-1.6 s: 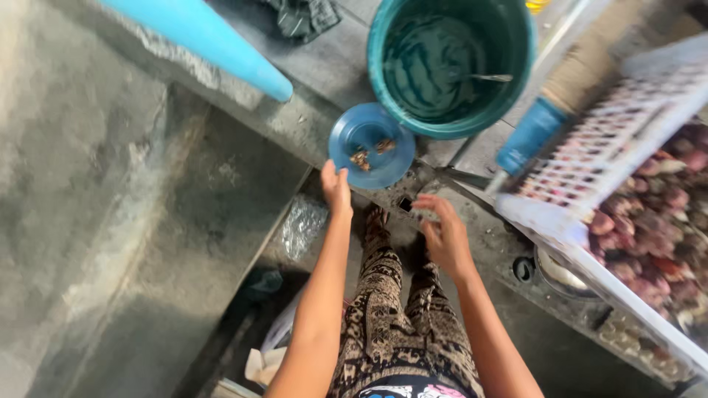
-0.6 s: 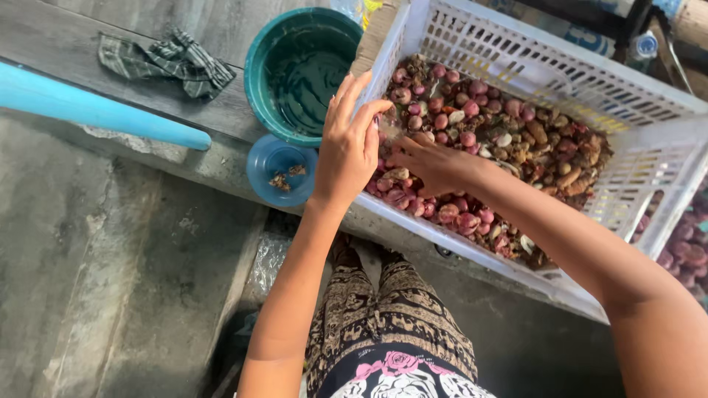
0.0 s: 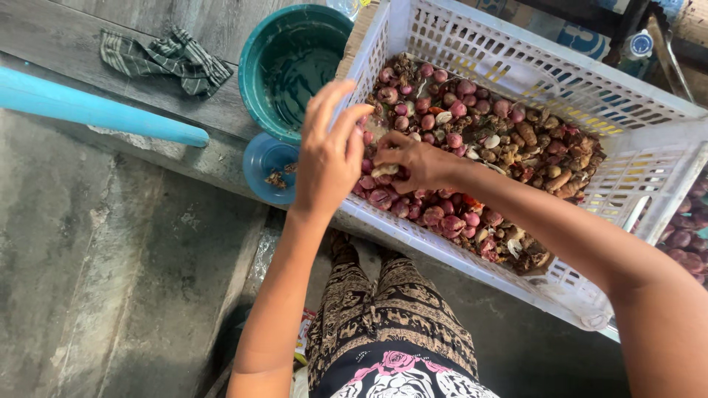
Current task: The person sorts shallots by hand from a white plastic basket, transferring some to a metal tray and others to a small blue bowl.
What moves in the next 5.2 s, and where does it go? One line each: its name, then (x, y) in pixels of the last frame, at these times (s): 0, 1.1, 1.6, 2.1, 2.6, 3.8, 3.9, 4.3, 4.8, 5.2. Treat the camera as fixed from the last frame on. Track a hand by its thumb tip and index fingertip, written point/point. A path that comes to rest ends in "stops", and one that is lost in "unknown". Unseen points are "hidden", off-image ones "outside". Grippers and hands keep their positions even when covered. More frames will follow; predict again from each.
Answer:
handful of pale ginger pieces: (385, 171) (364, 132) (548, 200) (478, 158) (478, 175) hidden hidden hidden (475, 154) (471, 159)
small handful of shallots: hidden (414, 148) (687, 237) hidden hidden hidden hidden hidden hidden hidden
left hand: (353, 125)/(363, 108) (349, 147)/(344, 131) (528, 192)/(546, 183) (469, 143)/(487, 143) (477, 164)/(484, 165) (491, 140)/(493, 130) (482, 145)/(485, 133) (487, 147)/(488, 129) (484, 131)/(496, 144) (477, 135)/(490, 147)
right hand: (396, 190)/(374, 168) (408, 147)/(397, 131) outside/(694, 212) (693, 245)/outside (536, 179)/(516, 154) (544, 142)/(542, 133) (551, 147)/(560, 123) (560, 162)/(553, 126) (578, 144)/(548, 107) (525, 136)/(503, 123)

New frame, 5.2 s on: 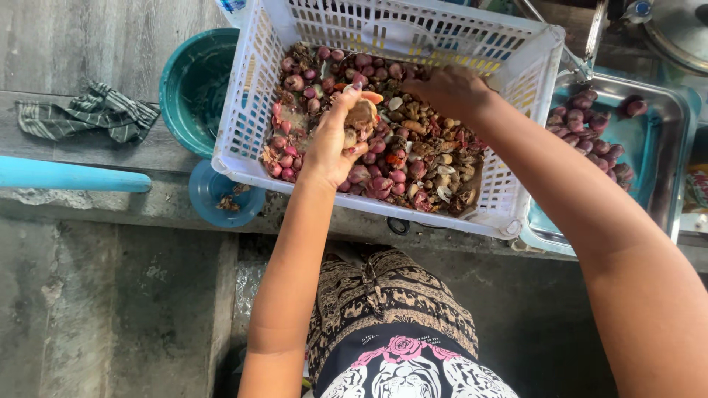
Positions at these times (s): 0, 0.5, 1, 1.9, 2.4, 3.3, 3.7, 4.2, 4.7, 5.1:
handful of pale ginger pieces: (360, 116) (348, 118) (349, 105) (330, 114) (331, 114) (327, 119) (329, 119) (272, 150) (202, 250) (245, 203)
handful of brown root pieces: hidden hidden hidden hidden (435, 30) (416, 89) (411, 90) (404, 92) (240, 240) (271, 202)
left hand: (353, 92)/(374, 102) (331, 82)/(363, 93) (329, 87)/(362, 56) (318, 92)/(340, 74) (321, 95)/(341, 78) (319, 93)/(341, 78) (318, 95)/(339, 78) (252, 131)/(275, 111) (181, 240)/(191, 230) (214, 192)/(226, 188)
right hand: (425, 95)/(406, 91) (434, 104)/(418, 80) (382, 94)/(360, 44) (404, 122)/(385, 112) (445, 30)/(431, 27) (418, 112)/(405, 96) (418, 156)/(418, 138) (392, 120)/(389, 96) (231, 234)/(226, 232) (264, 194)/(261, 197)

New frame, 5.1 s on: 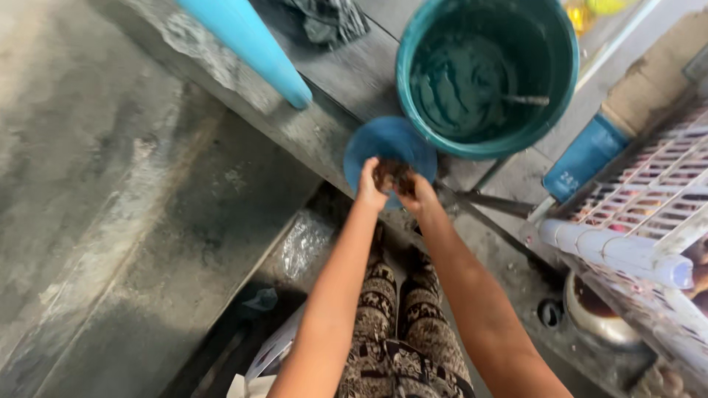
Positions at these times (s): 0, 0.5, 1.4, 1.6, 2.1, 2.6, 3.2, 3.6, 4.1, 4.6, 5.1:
left hand: (374, 148)/(387, 151) (369, 184)/(369, 166) (539, 152)/(538, 144) (532, 141)/(532, 124) (590, 171)/(606, 141) (647, 225)/(642, 221) (660, 277)/(653, 267) (662, 263)/(660, 260) outside outside outside
right hand: (403, 171)/(398, 171) (420, 229)/(418, 204) outside/(680, 223) outside outside outside (680, 278)/(686, 265) outside outside (692, 292)/(695, 281) outside

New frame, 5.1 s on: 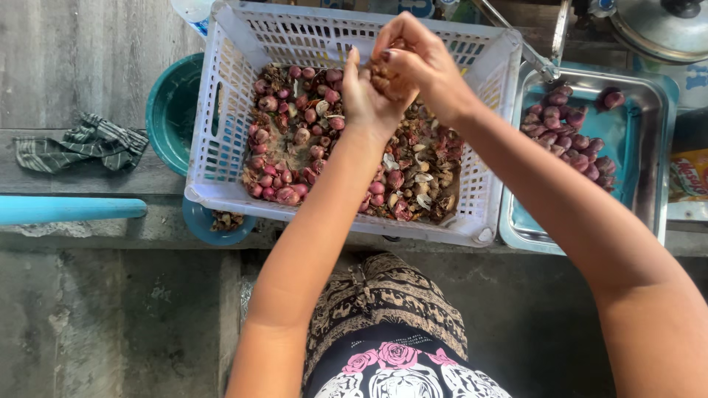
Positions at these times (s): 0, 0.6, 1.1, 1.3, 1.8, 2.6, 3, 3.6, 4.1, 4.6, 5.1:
handful of orange turmeric pieces: (387, 75) (350, 108) (338, 118) (334, 119) (327, 123) (319, 119) (284, 127) (289, 131) (293, 129) (288, 128) (160, 145)
left hand: (358, 58)/(390, 54) (322, 85)/(345, 76) (314, 92)/(332, 83) (307, 93)/(325, 85) (303, 98)/(318, 90) (293, 99)/(303, 97) (261, 103)/(266, 105) (266, 108)/(271, 107) (269, 105)/(274, 106) (266, 107)/(270, 108) (121, 133)/(128, 126)
right hand: (398, 65)/(383, 53) (451, 122)/(436, 107) (440, 124)/(446, 107) (404, 103)/(405, 101) (383, 113)/(370, 97) (377, 62)/(363, 55) (387, 102)/(371, 76) (362, 78)/(360, 69) (376, 124)/(369, 83) (386, 110)/(384, 87) (190, 47)/(192, 68)

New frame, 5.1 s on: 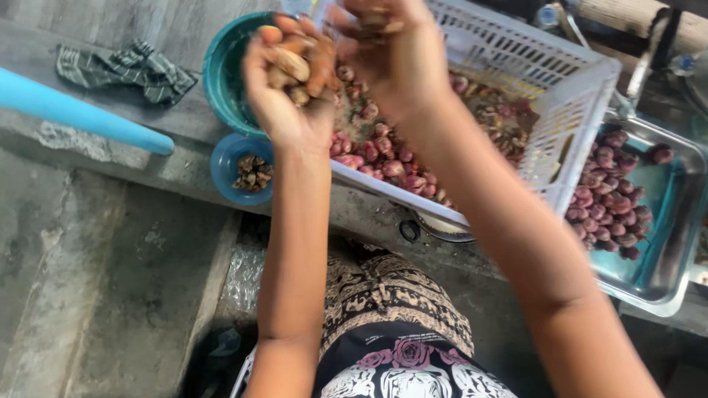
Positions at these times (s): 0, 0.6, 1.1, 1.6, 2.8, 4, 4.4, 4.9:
handful of orange turmeric pieces: (297, 66) (222, 205) (269, 179) (255, 165) stops
handful of shallots: hidden hidden hidden hidden hidden hidden (379, 146) (397, 132)
handful of shallots: hidden hidden hidden hidden hidden hidden (438, 89) (438, 113)
left hand: (259, 43)/(275, 37) (191, 197)/(205, 189) (238, 176)/(252, 167) (182, 133)/(165, 95) (378, 132)/(395, 113) (340, 157)/(346, 154) (384, 176)/(395, 167) (402, 148)/(405, 134)
right hand: outside (231, 183)/(223, 184) (287, 167)/(278, 167) (223, 142)/(215, 106) (459, 154)/(444, 149) (412, 119)/(400, 103) (421, 91)/(420, 87) (430, 119)/(427, 111)

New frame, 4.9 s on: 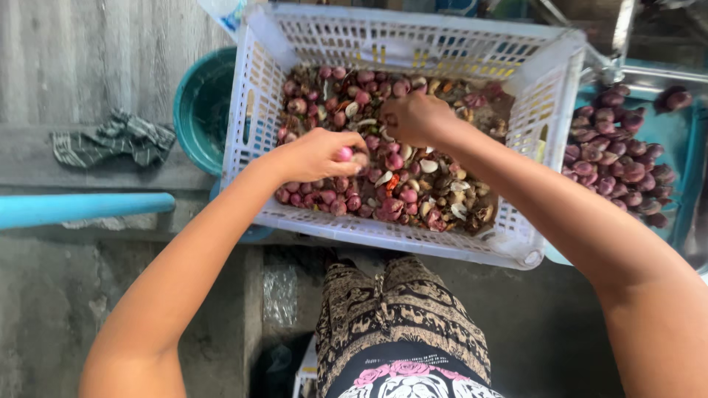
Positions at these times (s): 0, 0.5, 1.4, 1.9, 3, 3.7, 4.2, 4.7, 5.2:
handful of shallots: (351, 157) (627, 157) hidden hidden hidden hidden hidden hidden hidden
handful of shallots: (395, 117) (679, 162) hidden hidden hidden hidden hidden hidden hidden
handful of pink shallots: hidden hidden hidden hidden (326, 122) (345, 92) (341, 82) (335, 63) (321, 57)
left hand: (358, 173)/(361, 154) (673, 146)/(653, 136) (321, 92)/(311, 64) (341, 97)/(344, 78) (336, 103)/(331, 114) (361, 62)/(348, 57) (358, 70)/(358, 48) (335, 59)/(345, 43) (324, 46)/(324, 38)
right hand: (387, 128)/(384, 118) outside/(701, 120) (429, 114)/(398, 99) (397, 109)/(380, 120) (393, 94)/(381, 78) (424, 68)/(413, 69) (410, 114)/(425, 107) (392, 129)/(380, 138) (377, 132)/(382, 126)

